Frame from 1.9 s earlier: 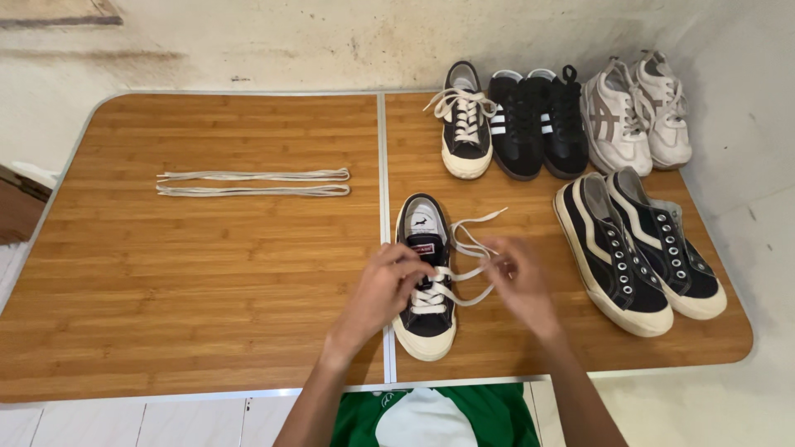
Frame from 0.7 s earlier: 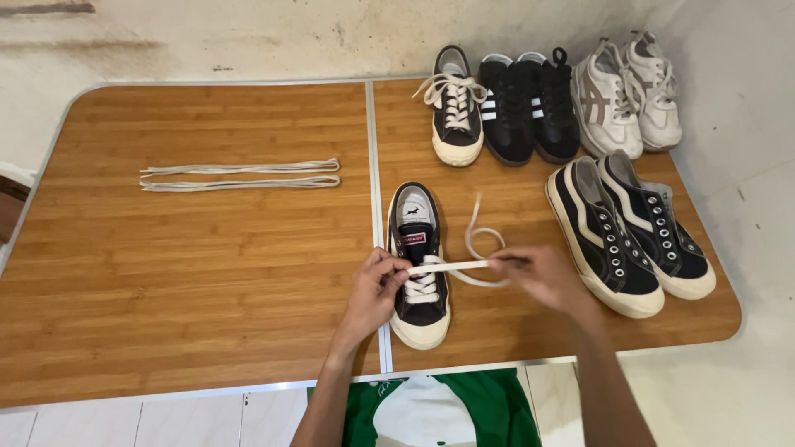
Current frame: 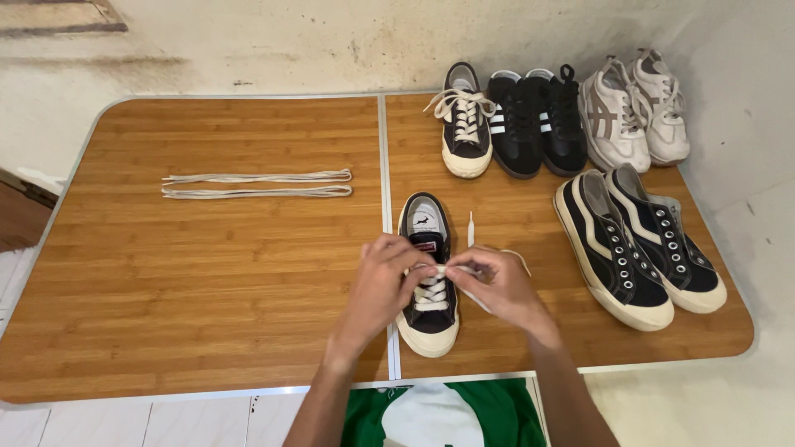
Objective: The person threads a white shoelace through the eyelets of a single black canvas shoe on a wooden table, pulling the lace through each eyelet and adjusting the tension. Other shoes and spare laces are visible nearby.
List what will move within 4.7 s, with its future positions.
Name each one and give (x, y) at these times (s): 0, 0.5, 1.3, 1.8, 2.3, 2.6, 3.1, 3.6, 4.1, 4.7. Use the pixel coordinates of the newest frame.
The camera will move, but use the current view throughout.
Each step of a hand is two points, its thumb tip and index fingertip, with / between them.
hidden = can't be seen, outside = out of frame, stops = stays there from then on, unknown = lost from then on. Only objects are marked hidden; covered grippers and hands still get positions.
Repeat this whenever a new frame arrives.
white shoelace: (440, 276) (439, 268) (494, 300) (457, 278) (447, 274) (446, 277) (435, 290) stops
left hand: (434, 271)/(433, 263) (350, 256)/(361, 264) (484, 288)/(492, 267) (443, 265)/(443, 252) (366, 249)/(366, 240) (382, 260)/(384, 249) (442, 280)/(431, 274) (425, 250)/(424, 230) (441, 254)/(432, 251) (421, 280)/(435, 233)
right hand: (450, 276)/(446, 270) (526, 269)/(524, 267) (497, 253)/(505, 248) (447, 278)/(451, 259) (542, 265)/(535, 259) (538, 267)/(535, 261) (447, 285)/(439, 270) (445, 282)/(447, 272) stops

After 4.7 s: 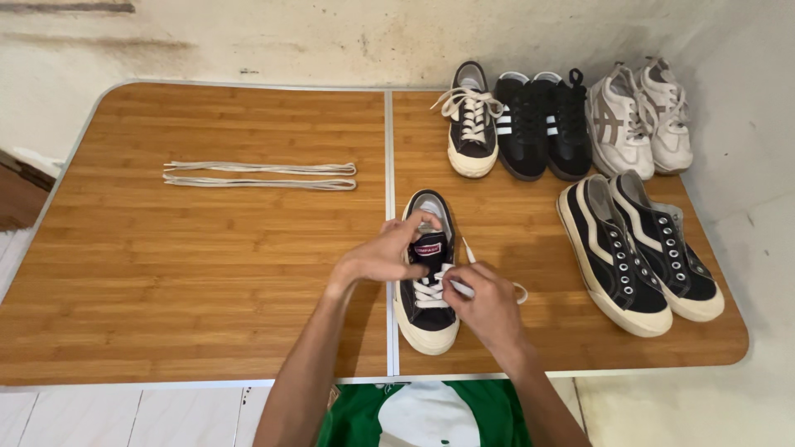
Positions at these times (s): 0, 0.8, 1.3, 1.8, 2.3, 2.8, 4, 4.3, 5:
left hand: (423, 278)/(439, 232) (421, 283)/(440, 231) (422, 280)/(439, 227) (422, 287)/(422, 271) (429, 285)/(426, 267) (419, 284)/(419, 269) (409, 260)/(403, 260) (326, 225)/(328, 229) (404, 254)/(400, 257)

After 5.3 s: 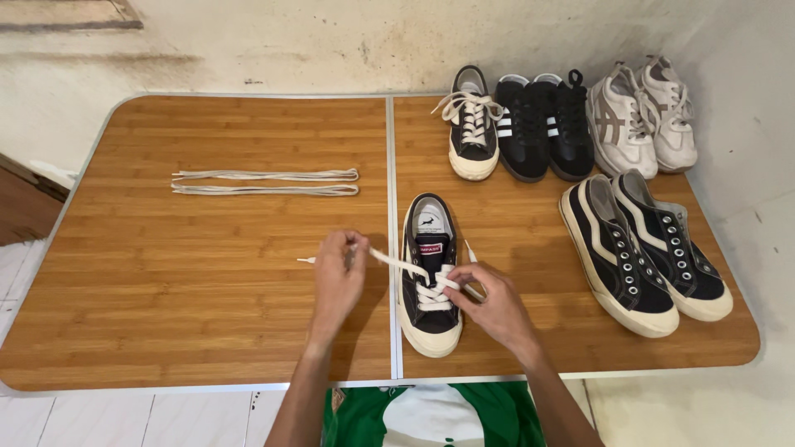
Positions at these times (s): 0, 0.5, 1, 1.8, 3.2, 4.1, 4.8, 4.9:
left hand: (364, 242)/(364, 248) (418, 269)/(411, 271) (356, 239)/(360, 243) (410, 266)/(408, 271) (394, 280)/(399, 266) (398, 281)/(413, 263) (381, 269)/(379, 265) (381, 272)/(379, 263)
right hand: (446, 295)/(448, 279) (442, 299)/(448, 275) (442, 300)/(448, 277) (431, 243)/(432, 229) (442, 277)/(435, 273) (426, 282)/(424, 270) (494, 286)/(488, 285) (506, 283)/(500, 281)

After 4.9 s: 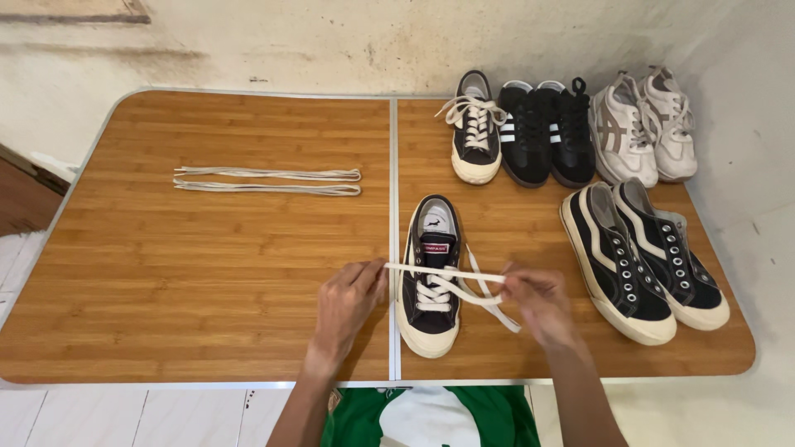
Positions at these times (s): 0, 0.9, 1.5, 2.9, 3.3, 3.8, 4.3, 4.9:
white shoelace: (447, 282) (439, 288) (418, 290) (432, 292) (431, 295) (427, 295) (433, 288) (443, 278)
left hand: (382, 272)/(380, 263) (367, 261)/(375, 251) (401, 272)/(406, 260) (402, 270)/(399, 263) (411, 270)/(406, 266) (415, 270)/(407, 262) (421, 273)/(413, 265) (415, 274)/(410, 264)
right hand: (507, 285)/(501, 283) (476, 284)/(472, 274) (419, 294)/(414, 260) (448, 281)/(448, 275) (429, 275)/(429, 262) (424, 274)/(428, 263) (441, 263)/(445, 260) (510, 266)/(509, 262)

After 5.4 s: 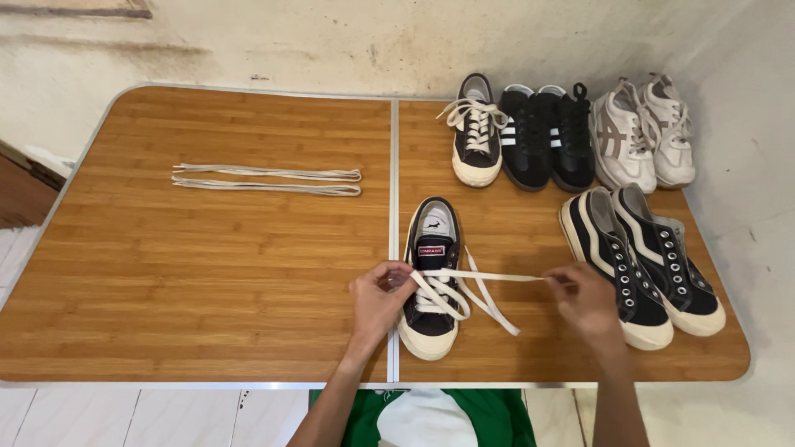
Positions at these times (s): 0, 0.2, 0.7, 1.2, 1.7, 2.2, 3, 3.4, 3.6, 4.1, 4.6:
white shoelace: (447, 284) (445, 287) (429, 294) (441, 280) stops
left hand: (417, 276)/(412, 270) (416, 278)/(412, 269) (416, 276)/(410, 271) (414, 275)/(408, 267) (417, 279)/(410, 267) (411, 275)/(411, 248) (418, 262)/(414, 241) (428, 257)/(421, 229) (435, 250)/(431, 221) (443, 249)/(441, 249) (438, 242)/(439, 241)
right hand: (548, 280)/(548, 274) (520, 276)/(519, 257) (427, 278)/(432, 271) (479, 264)/(480, 264) (552, 264)/(556, 261) (466, 270)/(465, 262) (469, 268)/(474, 270) (463, 267)/(463, 265) (461, 266)/(461, 267) (450, 280)/(457, 278) (459, 266)/(461, 269)

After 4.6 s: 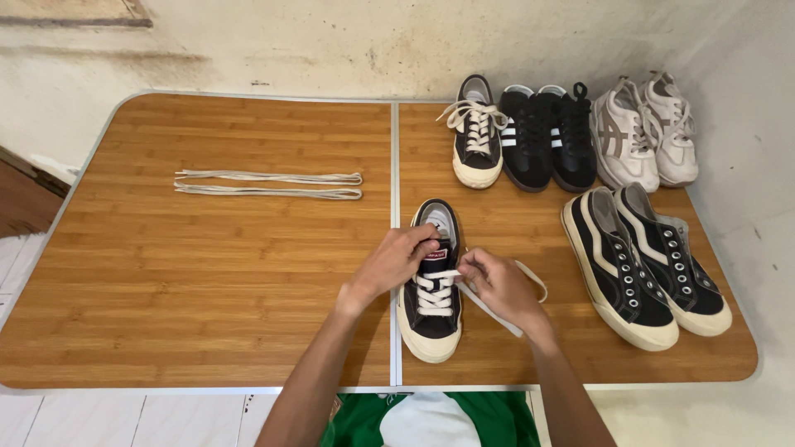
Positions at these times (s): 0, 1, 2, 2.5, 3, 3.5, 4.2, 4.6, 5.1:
left hand: (438, 242)/(438, 241) (433, 254)/(429, 251) (429, 247)/(428, 247) (421, 241)/(424, 231) (444, 275)/(449, 257) (398, 270)/(405, 271) (412, 270)/(404, 277) (390, 277)/(389, 288) (448, 290)/(445, 281)
right hand: (459, 266)/(461, 269) (480, 275)/(483, 273) (476, 271)/(471, 280) (477, 262)/(474, 269) (453, 275)/(449, 271) (517, 271)/(513, 269) (475, 272)/(471, 268) (490, 276)/(486, 259) (450, 284)/(445, 270)

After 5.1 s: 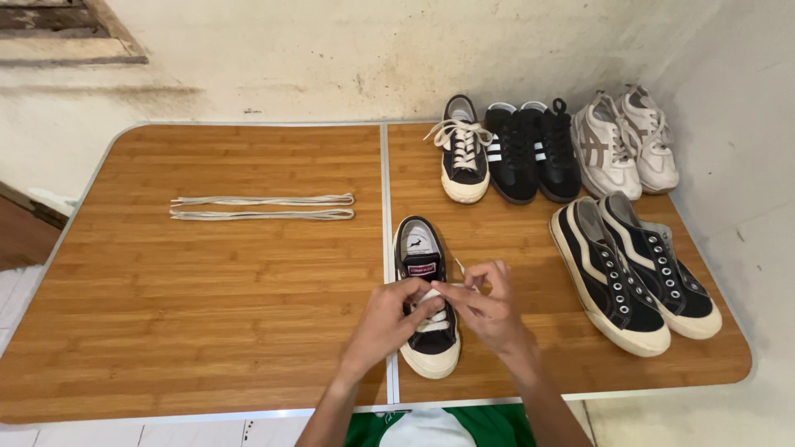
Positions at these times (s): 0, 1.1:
left hand: (440, 303)/(437, 295) (452, 324)/(448, 316)
right hand: (442, 297)/(436, 284) (462, 287)/(456, 279)

